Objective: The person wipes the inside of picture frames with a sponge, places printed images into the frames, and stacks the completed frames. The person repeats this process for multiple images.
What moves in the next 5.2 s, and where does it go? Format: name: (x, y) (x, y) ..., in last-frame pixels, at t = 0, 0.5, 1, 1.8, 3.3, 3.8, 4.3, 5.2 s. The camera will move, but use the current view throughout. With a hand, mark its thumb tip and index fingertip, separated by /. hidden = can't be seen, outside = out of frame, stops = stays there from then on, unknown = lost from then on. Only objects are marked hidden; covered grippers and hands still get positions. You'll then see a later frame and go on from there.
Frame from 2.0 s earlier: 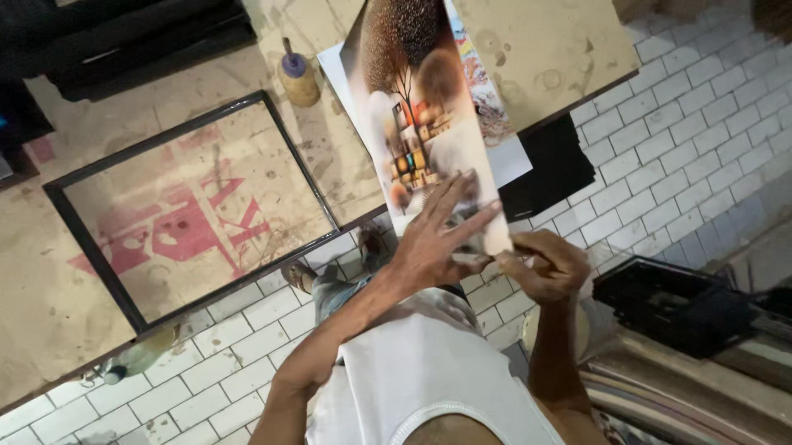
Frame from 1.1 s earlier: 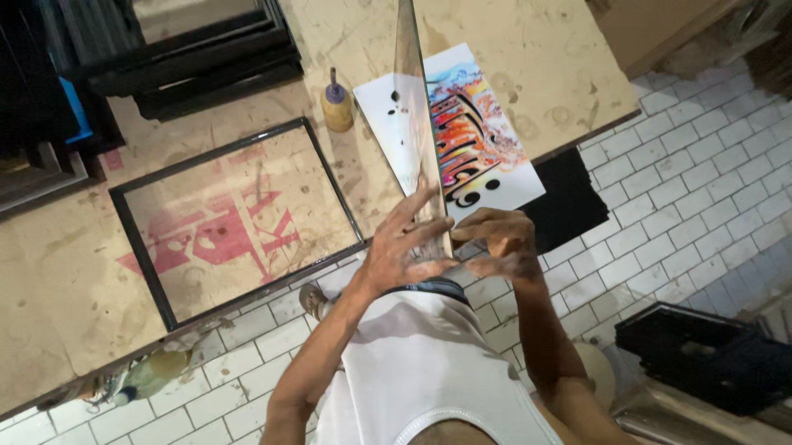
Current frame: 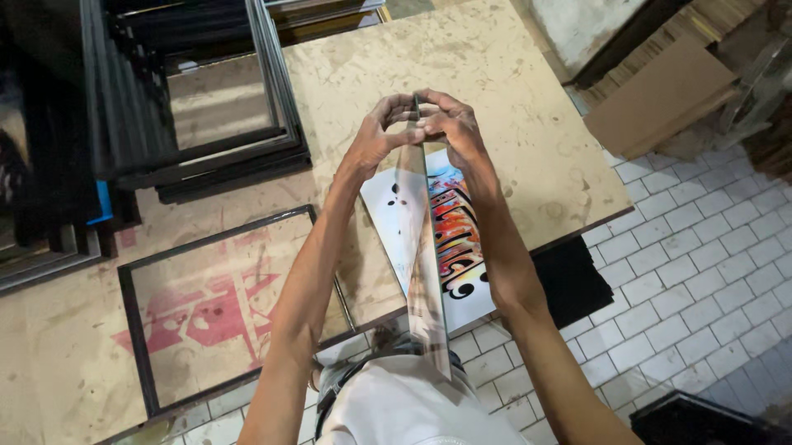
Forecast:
tree and village art print: (421, 235) (423, 252) (422, 261) (416, 265) (422, 264) (427, 263) (533, 246) (277, 285)
colorful checkered calligraphy print: hidden hidden hidden hidden (479, 257) (475, 240) stops
left hand: (420, 133)/(414, 97) (417, 138)/(409, 111) (415, 142)/(408, 118) (410, 133)/(405, 122) (408, 130)/(412, 121) unknown
right hand: (429, 122)/(418, 92) (424, 118)/(418, 105) (427, 127)/(418, 113) (422, 111)/(416, 118) (520, 196)/(516, 189) (437, 372)/(439, 347) (596, 364)/(622, 341) (354, 265)/(377, 230)

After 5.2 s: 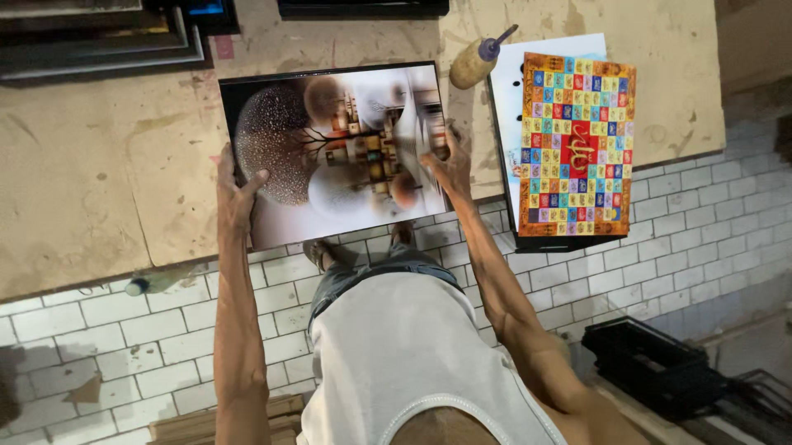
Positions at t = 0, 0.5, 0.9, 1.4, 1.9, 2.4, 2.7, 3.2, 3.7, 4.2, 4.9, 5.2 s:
tree and village art print: (337, 153) (342, 151) (346, 152) (336, 144) (301, 191) (295, 201) (285, 202) (181, 182) (58, 42) outside outside outside
black picture frame: (334, 151) (341, 152) (342, 154) (329, 148) (293, 197) (288, 209) (274, 211) (164, 201) outside outside outside outside
left hand: (271, 174)/(232, 137) (277, 168)/(224, 144) (281, 237)/(254, 218) (262, 231)/(253, 211) (261, 300)/(244, 283) (226, 267)/(224, 262) (207, 283)/(194, 281) (100, 326)/(77, 321) outside outside outside outside
right hand: (418, 151)/(444, 120) (427, 153)/(454, 119) (456, 205)/(464, 187) (454, 190)/(450, 181) (422, 194)/(413, 180) (404, 187)/(401, 183) (389, 187)/(390, 183) (298, 140)/(299, 135) (341, 76)/(335, 81) outside outside outside

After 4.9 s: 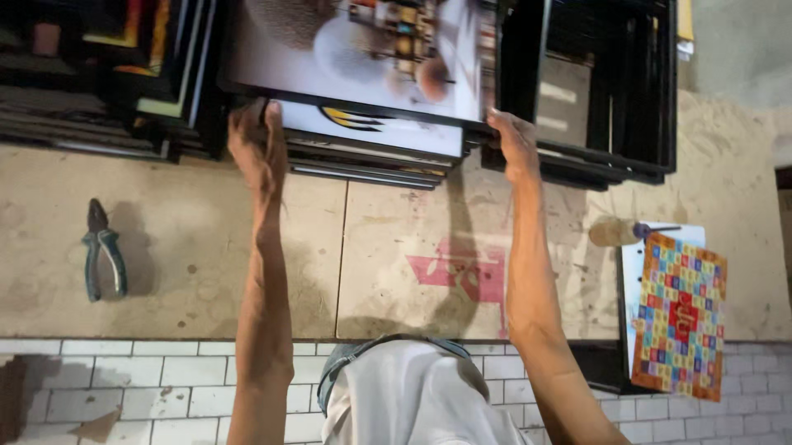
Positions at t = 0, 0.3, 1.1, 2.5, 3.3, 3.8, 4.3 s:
tree and village art print: (361, 43) (364, 50) (368, 70) (376, 51) (364, 9) stops
black picture frame: (361, 47) (363, 53) (368, 74) (375, 54) (362, 10) stops
black picture frame: (606, 74) (606, 74) (606, 74) (606, 74) (561, 59) (482, 140) (433, 284)
left hand: (277, 105)/(260, 100) (282, 111)/(266, 107) (276, 116)/(265, 105) (231, 65)/(210, 64) (390, 295)/(385, 280) (385, 281)/(374, 248) (322, 300)/(302, 293)
right hand: (492, 106)/(487, 107) (490, 103)/(485, 109) (471, 156)/(467, 155) (493, 121)/(502, 109) (521, 107)/(527, 99) (470, 162)/(464, 155) (500, 263)/(484, 256)

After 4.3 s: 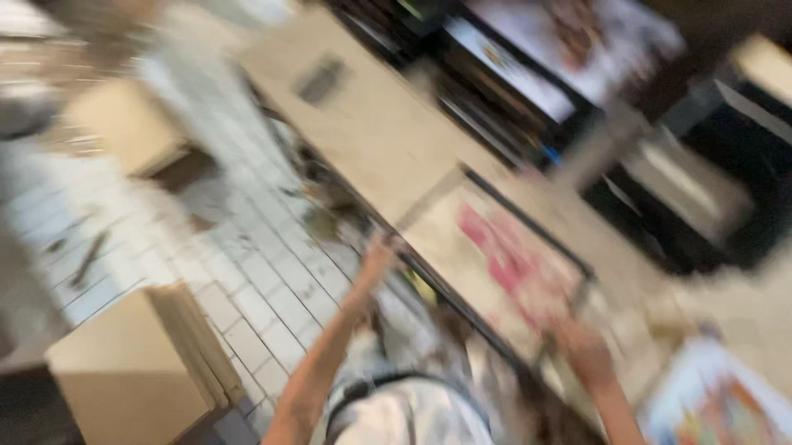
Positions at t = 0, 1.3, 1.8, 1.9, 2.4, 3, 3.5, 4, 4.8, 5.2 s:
black picture frame: (489, 269) (524, 271) (499, 249) (498, 248) (504, 254) (509, 256) (516, 257) (525, 263) (523, 285) (521, 285)
yellow glue bottle with purple nozzle: (681, 334) (607, 301) (482, 262) (480, 262) (470, 267) (503, 239) (546, 199) (566, 242) (595, 334) (530, 430)
left hand: (402, 234)/(392, 225) (438, 284)/(425, 259) (442, 279)/(428, 251) (442, 280)/(428, 252) (442, 285)/(428, 258) (442, 285)/(430, 261) (443, 289)/(428, 262) (439, 286)/(424, 265) (434, 291)/(425, 280) (430, 295)/(422, 283)
right hand: (560, 329)/(549, 312) (599, 318)/(599, 301) (482, 276)/(485, 273) (478, 275)/(480, 273) (464, 278)/(476, 268) (498, 247)/(508, 241) (539, 202)/(555, 199) (551, 239)/(582, 236) (573, 343)/(605, 324) (514, 433)/(532, 409)

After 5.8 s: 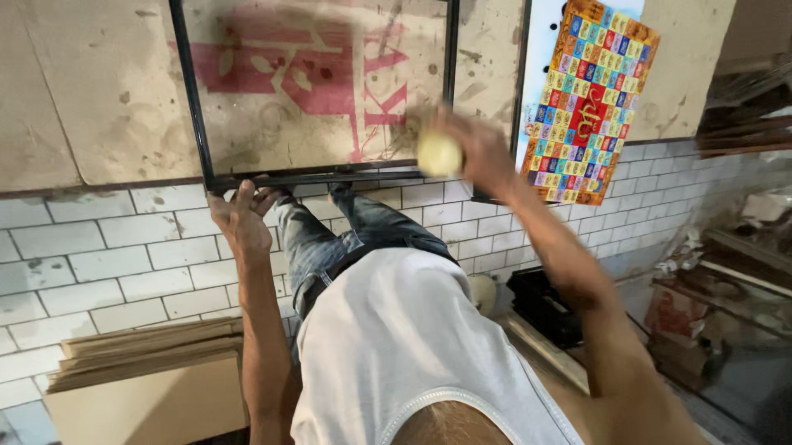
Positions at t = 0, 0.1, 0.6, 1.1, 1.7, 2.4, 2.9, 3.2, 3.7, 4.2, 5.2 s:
colorful checkered calligraphy print: (590, 103) (590, 103) (590, 103) (590, 103) (590, 103) (590, 103) (590, 103) (548, 113) (574, 119) (442, 140) (313, 75)
yellow glue bottle with purple nozzle: (437, 146) (440, 196) (433, 150) (234, 121) (476, 134) outside outside stops
left hand: (247, 175)/(226, 165) (250, 177)/(227, 165) (255, 180)/(227, 173) (216, 176)/(255, 159) (246, 181)/(240, 172) (251, 200)/(259, 197) (355, 173)/(359, 165) (442, 152)/(439, 146) (522, 135)/(521, 119) (346, 129)/(339, 103) (225, 88)/(185, 39)
right hand: (430, 159)/(430, 119) (435, 200)/(430, 164) (424, 168)/(425, 137) (222, 154)/(220, 107) (463, 148)/(466, 131) outside (582, 198)/(578, 197) (576, 194)/(574, 191) (619, 204)/(617, 197) (556, 139)/(562, 125) (422, 102)/(442, 72)

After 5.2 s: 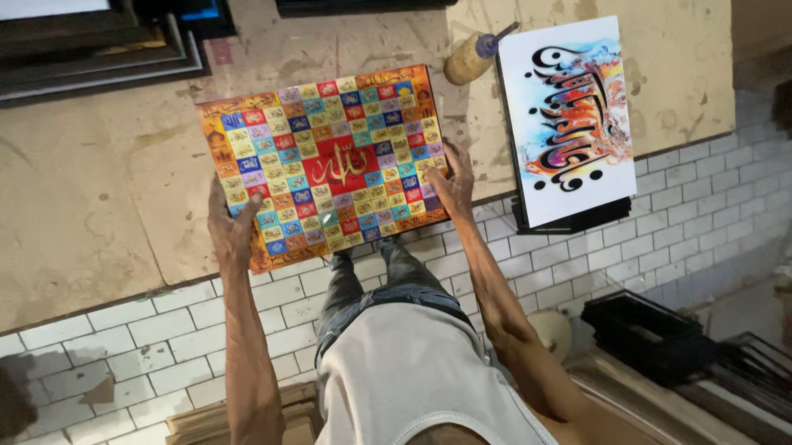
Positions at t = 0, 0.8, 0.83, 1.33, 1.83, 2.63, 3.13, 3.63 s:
colorful checkered calligraphy print: (329, 167) (331, 169) (331, 168) (338, 163) (334, 152) (246, 118) outside outside
black picture frame: (332, 167) (330, 169) (330, 169) (337, 163) (333, 154) (236, 126) outside outside
left hand: (260, 196)/(229, 167) (263, 174)/(223, 148) (263, 173)/(224, 147) (276, 245)/(244, 231) (256, 241)/(255, 232) (102, 252)/(86, 242) outside outside
right hand: (425, 166)/(438, 137) (427, 157)/(436, 129) (425, 157)/(434, 128) (446, 209)/(454, 198) (446, 194)/(443, 198) (442, 34)/(432, 24) unknown

